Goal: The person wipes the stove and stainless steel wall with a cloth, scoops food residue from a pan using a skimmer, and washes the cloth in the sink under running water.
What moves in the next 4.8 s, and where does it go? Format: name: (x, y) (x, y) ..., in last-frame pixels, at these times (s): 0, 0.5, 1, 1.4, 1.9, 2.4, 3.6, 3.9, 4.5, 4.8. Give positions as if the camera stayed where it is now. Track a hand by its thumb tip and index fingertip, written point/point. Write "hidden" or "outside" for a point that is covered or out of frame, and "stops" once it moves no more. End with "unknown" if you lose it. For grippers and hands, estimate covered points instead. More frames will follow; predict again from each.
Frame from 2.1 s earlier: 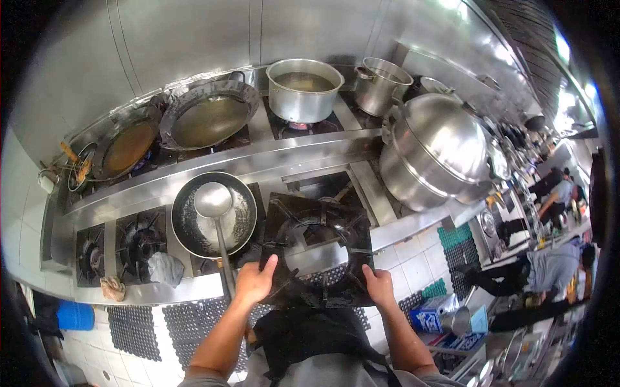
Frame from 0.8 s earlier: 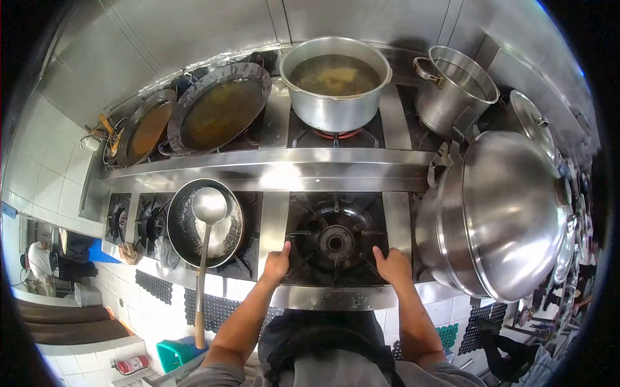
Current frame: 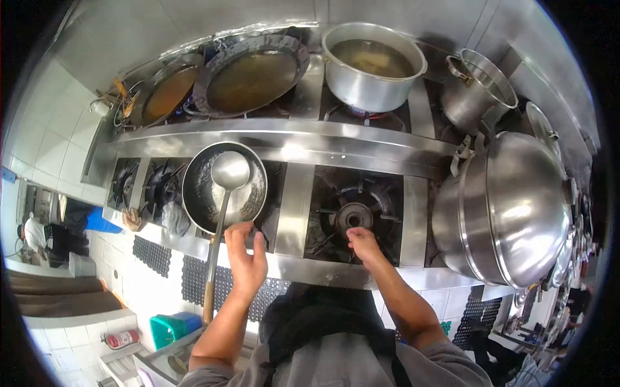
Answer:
beige cloth: (132, 221) (132, 221) (132, 221) (132, 221) (132, 221) (124, 224) (429, 267) (313, 270) (401, 274) (409, 230)
left hand: (259, 236)/(252, 226) (259, 310)/(259, 311) (227, 358)/(231, 360) (209, 362)/(212, 363) (167, 335)/(169, 335) (167, 356)/(169, 357) (199, 333)/(200, 334) (207, 337)/(208, 336) (206, 317)/(206, 318) (210, 325)/(211, 327)
right hand: (347, 232)/(348, 233) (341, 287)/(343, 278) (333, 293)/(337, 280) (240, 343)/(239, 326) (144, 280)/(143, 269) (127, 231)/(122, 222) (426, 281)/(438, 275) (318, 289)/(315, 279) (385, 289)/(397, 276) (404, 244)/(410, 229)

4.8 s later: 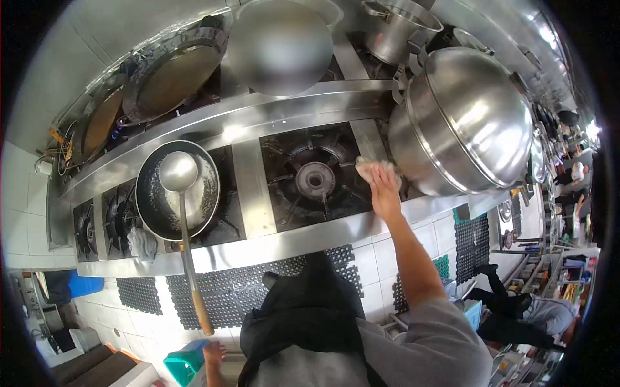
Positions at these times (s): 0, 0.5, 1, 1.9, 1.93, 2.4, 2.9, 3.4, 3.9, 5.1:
beige cloth: (373, 170) (339, 111) (242, 132) (350, 222) (364, 216) (236, 263) (367, 107) (245, 100) (312, 115) (318, 141)
left hand: (217, 341)/(219, 343) (233, 339)/(236, 340) (253, 361)/(255, 361) (213, 347)/(217, 348) (211, 346)/(216, 348) (207, 342)/(210, 342) (218, 350)/(221, 352) (230, 346)/(232, 347) (252, 367)/(256, 368) (249, 356)/(252, 357)
right hand: (373, 184)/(373, 168) (344, 113)/(339, 106) (250, 134)/(245, 132) (354, 236)/(349, 227) (360, 232)/(358, 222) (240, 283)/(232, 280) (367, 109)/(374, 97) (243, 115)/(234, 97) (312, 123)/(310, 111) (294, 127)/(285, 122)

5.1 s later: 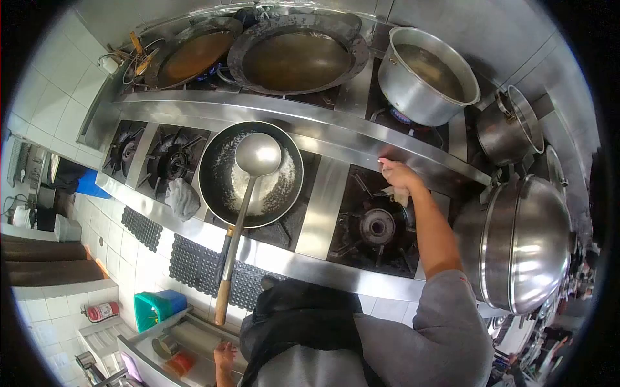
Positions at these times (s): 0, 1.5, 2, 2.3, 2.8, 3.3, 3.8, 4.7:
beige cloth: (398, 194) (391, 188) (389, 191) (390, 190) (366, 156) (396, 144) (398, 197) (339, 217)
left hand: (229, 343)/(231, 344) (230, 350)/(232, 351) (233, 348)/(235, 350) (232, 350)/(235, 351) (235, 353)/(238, 355) (236, 346)/(238, 347) (232, 347)/(234, 348) (198, 344)/(200, 346)
right hand: (386, 171)/(379, 161) (387, 167)/(384, 151) (370, 164)/(369, 156) (370, 167)/(369, 163) (378, 166)/(370, 150) (409, 156)/(400, 142) (403, 189)/(398, 185) (356, 225)/(359, 189)

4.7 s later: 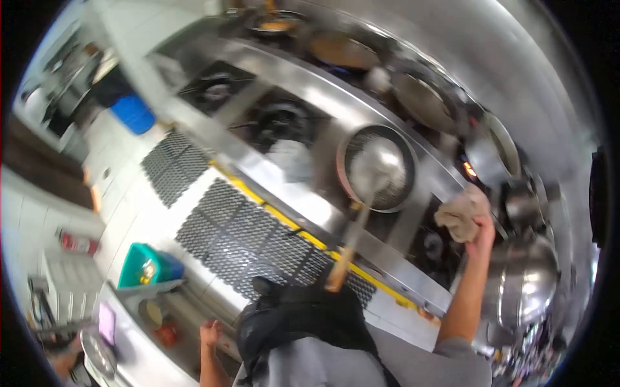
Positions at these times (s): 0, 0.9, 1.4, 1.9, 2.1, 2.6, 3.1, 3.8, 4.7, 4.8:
beige cloth: (461, 215) (148, 205) (95, 175) (84, 174) (76, 185) (92, 153) (116, 98) (147, 76) (169, 95) (171, 94)
left hand: (216, 322)/(217, 324) (142, 209)/(145, 209) (103, 161)/(103, 165) (78, 175)/(79, 188) (76, 186)/(75, 199) (81, 150)/(84, 153) (105, 100)/(100, 104) (123, 71)/(140, 73) (150, 91)/(152, 87) (152, 87)/(152, 86)
right hand: (477, 218)/(475, 201) (152, 199)/(151, 189) (122, 165)/(122, 151) (80, 164)/(83, 165) (71, 170)/(73, 171) (93, 143)/(95, 143) (135, 78)/(134, 79) (161, 82)/(160, 82) (198, 92)/(202, 95) (201, 94)/(203, 99)

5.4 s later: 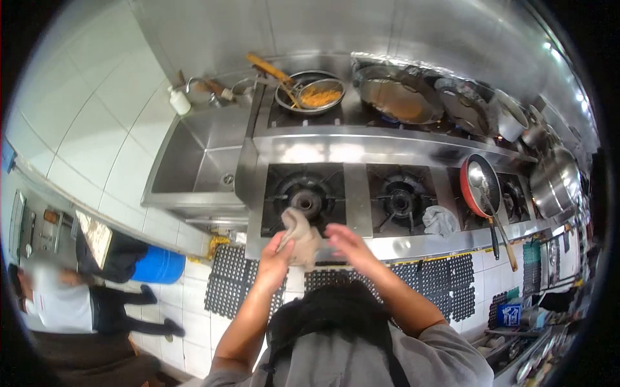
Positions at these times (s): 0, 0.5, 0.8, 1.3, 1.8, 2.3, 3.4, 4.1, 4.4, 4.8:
beige cloth: (301, 238) (311, 249) (321, 248) (318, 254) (311, 254) (316, 254) (314, 246) (325, 259) (323, 257) (314, 189)
left hand: (292, 240)/(295, 232) (284, 241)/(293, 234) (298, 247)/(301, 242) (310, 266)/(301, 250) (319, 260)/(311, 254) (315, 258)/(309, 241) (306, 241)/(298, 240) (318, 266)/(304, 239) (317, 270)/(316, 253) (309, 206)/(297, 192)
right hand: (333, 238)/(328, 227) (336, 247)/(334, 241) (336, 240)/(335, 232) (334, 258)/(332, 238) (316, 268)/(317, 255) (340, 270)/(338, 254) (337, 252)/(339, 237) (328, 272)/(331, 252) (327, 271)/(326, 248) (335, 196)/(354, 181)

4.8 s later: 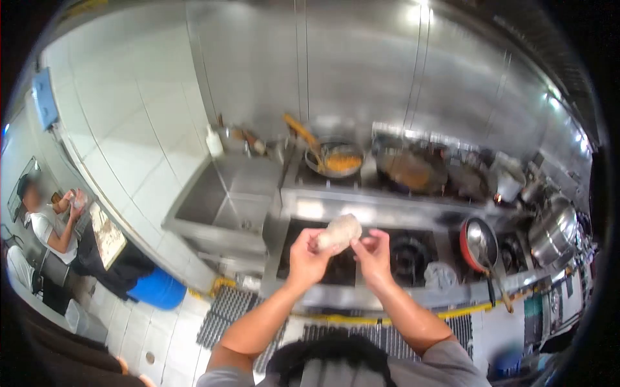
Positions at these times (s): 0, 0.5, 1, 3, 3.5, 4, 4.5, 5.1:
beige cloth: (339, 234) (401, 100) hidden hidden hidden hidden hidden hidden
gray cloth: (440, 277) (440, 277) (440, 277) (440, 277) (440, 277) (389, 327) (352, 353) (367, 341)
left hand: (334, 246)/(327, 234) (365, 126)/(387, 110) unknown
right hand: (354, 241)/(370, 232) (407, 99)/(403, 74) unknown

